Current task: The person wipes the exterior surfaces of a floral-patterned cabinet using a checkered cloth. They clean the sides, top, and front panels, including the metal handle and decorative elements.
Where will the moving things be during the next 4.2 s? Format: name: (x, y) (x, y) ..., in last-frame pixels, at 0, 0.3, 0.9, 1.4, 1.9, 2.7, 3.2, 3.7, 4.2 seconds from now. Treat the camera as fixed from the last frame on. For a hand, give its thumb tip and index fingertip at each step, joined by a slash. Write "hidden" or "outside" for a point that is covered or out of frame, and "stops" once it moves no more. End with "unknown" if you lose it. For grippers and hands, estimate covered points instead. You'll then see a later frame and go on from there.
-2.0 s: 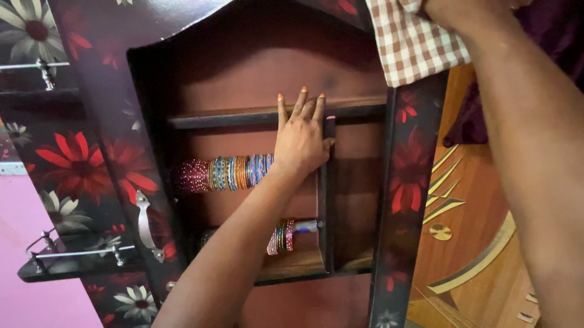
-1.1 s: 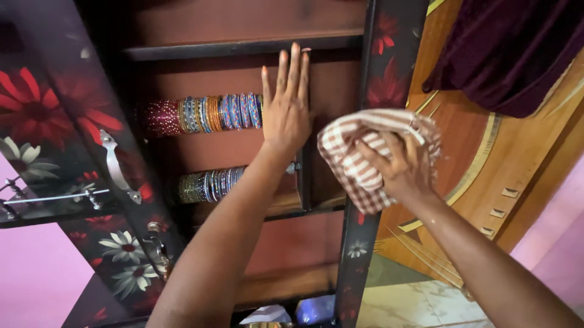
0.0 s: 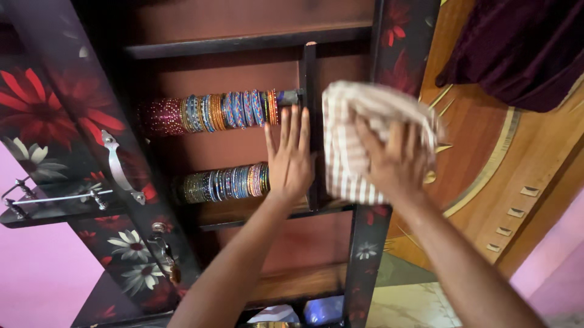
brown and white checkered cloth: (376, 138) (365, 195) (372, 176) (356, 215) (357, 258) (352, 261) (352, 279) (354, 265) (353, 322)
left hand: (317, 152)/(304, 111) (319, 209)/(315, 178) (311, 225)/(312, 196) (309, 224)/(309, 201) (306, 223)/(312, 199) (300, 224)/(301, 197) (311, 230)/(303, 199) (306, 291)/(298, 264) (304, 292)/(302, 274)
right hand: (357, 162)/(358, 118) (366, 207)/(353, 190) (376, 189)/(363, 171) (351, 228)/(347, 217) (352, 265)/(344, 250) (350, 264)/(359, 251) (349, 281)/(351, 266) (355, 275)/(347, 266) outside/(347, 316)

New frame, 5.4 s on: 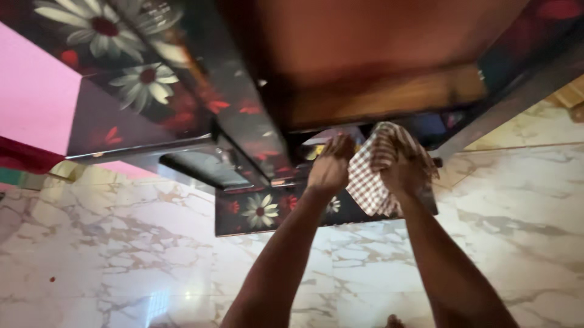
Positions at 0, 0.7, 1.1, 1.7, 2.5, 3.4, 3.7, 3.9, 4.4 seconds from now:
brown and white checkered cloth: (385, 169) (374, 169) (366, 170) (335, 193) (302, 256) (251, 248) hidden hidden hidden
left hand: (340, 164)/(348, 140) (295, 198)/(278, 168) (291, 197)/(277, 169) (282, 212)/(276, 203) (275, 247)/(267, 208) (173, 131)/(242, 100) unknown
right hand: (382, 169)/(401, 140) (374, 178)/(389, 142) (353, 183)/(375, 161) (331, 181)/(346, 178) (296, 228)/(294, 212) (304, 6)/(304, 14) unknown

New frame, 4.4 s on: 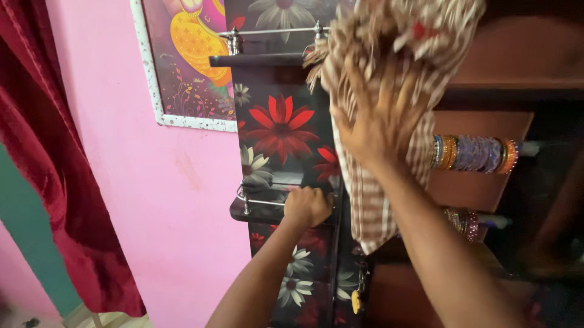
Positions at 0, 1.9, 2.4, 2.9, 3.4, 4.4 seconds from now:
brown and white checkered cloth: (388, 100) (379, 175) (388, 106) (385, 141) (372, 183) (390, 239)
left hand: (333, 194)/(316, 201) (333, 198)/(318, 201) (334, 194)/(317, 197) (333, 199)/(317, 197) (329, 196)/(319, 200) (313, 237)/(323, 200)
right hand: (331, 110)/(355, 60) (336, 185)/(347, 142) (346, 74)/(359, 26) (348, 91)/(361, 47) (339, 194)/(343, 154) (387, 250)/(396, 225)

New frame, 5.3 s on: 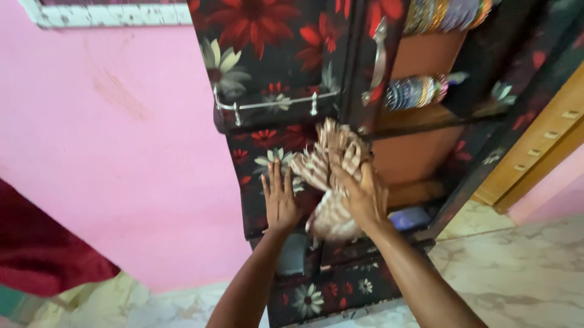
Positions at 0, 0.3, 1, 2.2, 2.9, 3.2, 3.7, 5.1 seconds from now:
brown and white checkered cloth: (336, 178) (331, 188) (343, 193) (342, 237) (332, 246) (362, 204) (301, 207) (295, 211)
left hand: (299, 194)/(288, 165) (295, 215)/(282, 194) (303, 224)/(289, 206) (301, 225)/(285, 212) (302, 225)/(287, 210) (300, 225)/(290, 207) (259, 216)/(258, 206) (252, 216)/(246, 197)
right hand: (349, 195)/(337, 170) (341, 197)/(330, 189) (349, 203)/(349, 189) (331, 249)/(339, 242) (335, 261)/(334, 249) (332, 228)/(337, 215) (280, 208)/(287, 186) (275, 203)/(289, 182)

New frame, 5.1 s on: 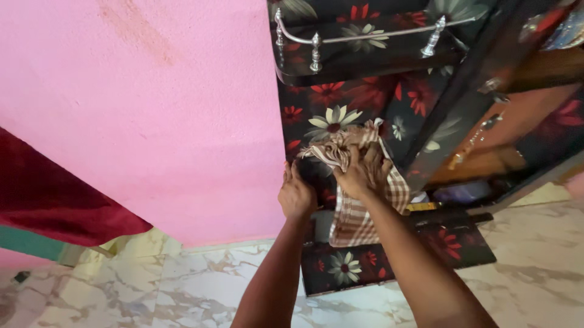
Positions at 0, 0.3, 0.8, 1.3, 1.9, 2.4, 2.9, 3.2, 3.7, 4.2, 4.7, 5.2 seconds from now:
brown and white checkered cloth: (359, 180) (349, 184) (343, 189) (349, 187) (352, 181) (334, 190) (324, 194) (324, 205) (358, 216) (333, 200) (360, 185) (374, 215)
left hand: (302, 183)/(294, 160) (305, 180)/(295, 159) (302, 182)/(291, 161) (301, 180)/(292, 163) (295, 177)/(288, 162) (296, 177)/(284, 166) (272, 181)/(263, 180) (277, 230)/(269, 226) (278, 210)/(262, 201) (295, 191)/(290, 184) (303, 202)/(284, 171) (301, 200)/(280, 180)
right hand: (333, 169)/(351, 143) (330, 186)/(337, 156) (319, 192)/(325, 160) (326, 182)/(334, 151) (326, 173)/(339, 148) (313, 188)/(307, 158) (292, 193)/(285, 174) (295, 223)/(285, 207) (342, 192)/(334, 171) (298, 180)/(287, 163) (334, 166)/(335, 148) (349, 196)/(357, 179)

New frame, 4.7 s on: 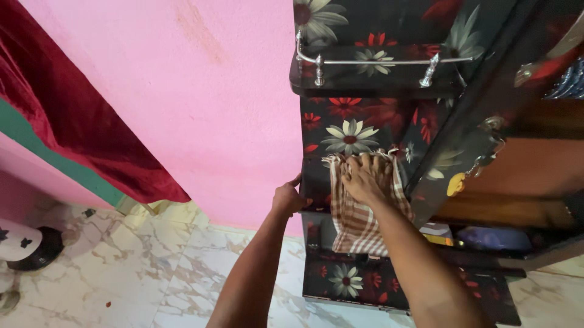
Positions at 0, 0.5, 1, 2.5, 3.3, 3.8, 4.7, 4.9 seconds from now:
brown and white checkered cloth: (367, 200) (372, 231) (374, 237) (393, 177) (371, 185) (305, 179) (332, 226) (349, 186)
left hand: (310, 202)/(300, 172) (308, 200)/(294, 178) (370, 194)/(357, 183) (407, 141)/(410, 144) (381, 167)/(373, 170) (334, 175)/(325, 170) (353, 205)/(344, 179) (325, 159)/(336, 148)
right hand: (345, 176)/(351, 160) (351, 207)/(364, 193) (376, 171)/(381, 149) (466, 51)/(472, 44) (461, 60)/(470, 46) (479, 64)/(479, 58) (360, 176)/(346, 179) (361, 169)/(372, 149)

